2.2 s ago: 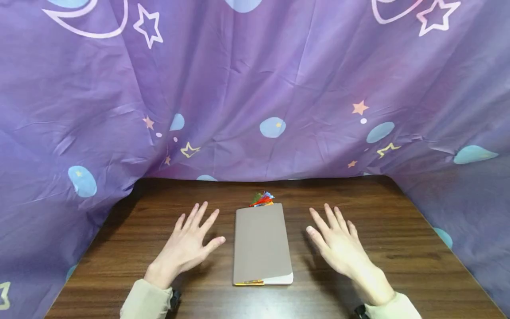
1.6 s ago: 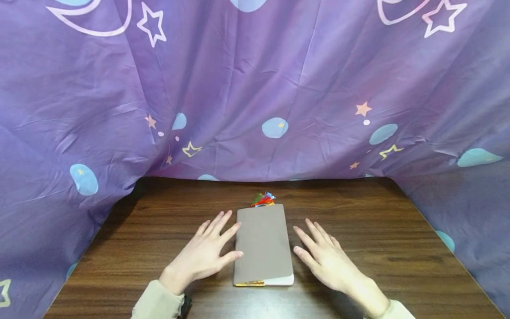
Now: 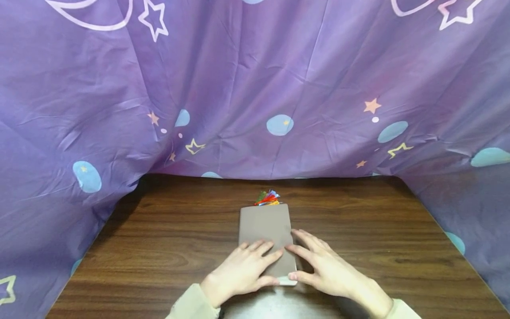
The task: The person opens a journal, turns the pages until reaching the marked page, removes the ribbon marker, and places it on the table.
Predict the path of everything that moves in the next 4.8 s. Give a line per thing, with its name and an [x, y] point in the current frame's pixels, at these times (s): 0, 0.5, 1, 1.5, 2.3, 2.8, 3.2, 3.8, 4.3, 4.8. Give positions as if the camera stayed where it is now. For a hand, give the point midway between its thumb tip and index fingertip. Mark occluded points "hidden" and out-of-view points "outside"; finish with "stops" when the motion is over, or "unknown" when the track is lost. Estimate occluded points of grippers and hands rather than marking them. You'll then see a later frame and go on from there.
gray journal with white pages: [267, 244] [266, 243] [267, 243] [263, 243] [242, 239] stops
left hand: [288, 262] [281, 257] [272, 248] [254, 239] [233, 231] stops
right hand: [294, 257] [292, 246] [292, 248] [288, 256] [280, 253] unknown

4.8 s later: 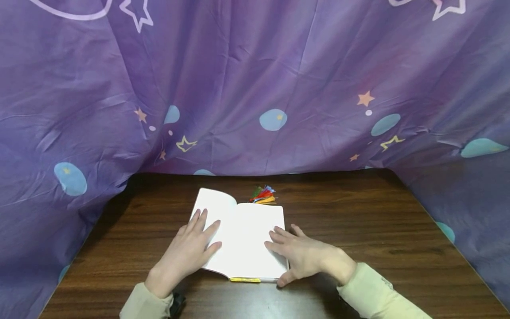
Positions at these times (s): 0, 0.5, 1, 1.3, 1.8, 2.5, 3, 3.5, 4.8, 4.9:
left hand: [229, 229] [228, 230] [227, 229] [226, 228] [226, 220] [227, 214] [233, 223] [228, 227] stops
right hand: [279, 260] [284, 267] [265, 256] [254, 252] [240, 227] [224, 244] [226, 253] [238, 262] [271, 254] [270, 252]

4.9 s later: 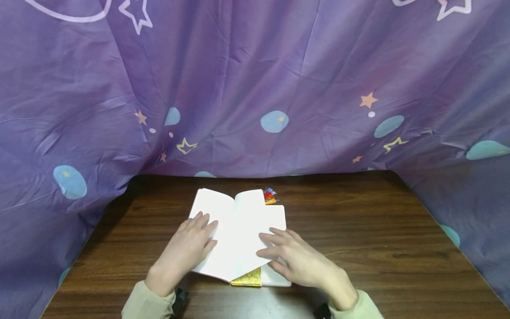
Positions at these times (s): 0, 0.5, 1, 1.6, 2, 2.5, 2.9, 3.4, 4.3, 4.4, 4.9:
yellow bookmark with red tassel: [249, 279] [249, 279] [249, 279] [249, 279] [249, 279] [249, 279] [249, 279] [249, 279] [245, 244] stops
left hand: [225, 229] [222, 226] [221, 223] [215, 211] [228, 225] [229, 233] [226, 235] stops
right hand: [271, 256] [250, 246] [229, 239] [220, 253] [217, 261] [219, 273] [233, 252] [263, 220] [264, 225] [263, 227] [261, 232]

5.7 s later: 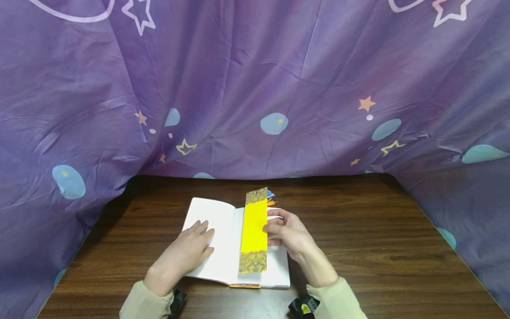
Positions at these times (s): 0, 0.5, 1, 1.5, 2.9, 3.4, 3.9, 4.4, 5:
yellow bookmark with red tassel: [254, 229] [268, 219] [287, 209] [312, 207] [323, 241] stops
right hand: [271, 220] [284, 210] [304, 201] [327, 198] [338, 234] [335, 229] [321, 216] [293, 228] [275, 266]

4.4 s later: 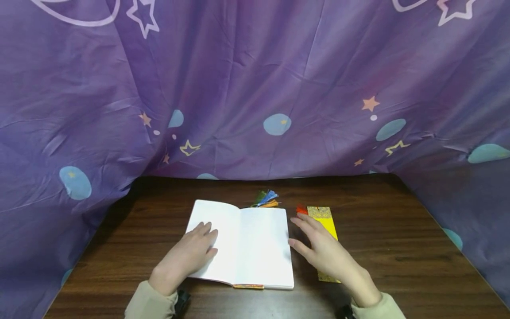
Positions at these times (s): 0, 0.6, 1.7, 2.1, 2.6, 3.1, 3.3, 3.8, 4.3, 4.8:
left hand: [225, 238] [225, 238] [225, 238] [225, 237] [225, 234] [224, 215] [229, 211] [245, 230] [236, 238] [230, 241]
right hand: [296, 228] [279, 267] [282, 254] [269, 237] [259, 220] [248, 228] [239, 237] [228, 253] [228, 266] [246, 243]

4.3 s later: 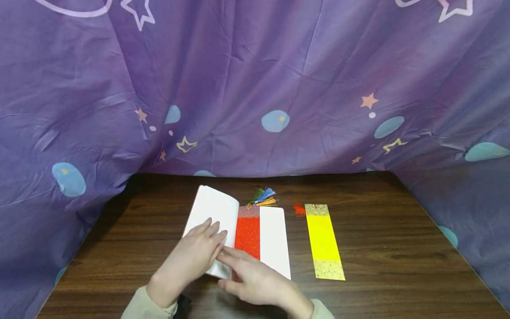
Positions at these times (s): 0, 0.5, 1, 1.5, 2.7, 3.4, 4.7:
red bookmark with orange tassel: [249, 243] [249, 243] [249, 243] [246, 244] [243, 241] [261, 231] [350, 198]
right hand: [225, 264] [244, 241] [262, 220] [269, 220] [258, 227] [273, 217] [358, 188]

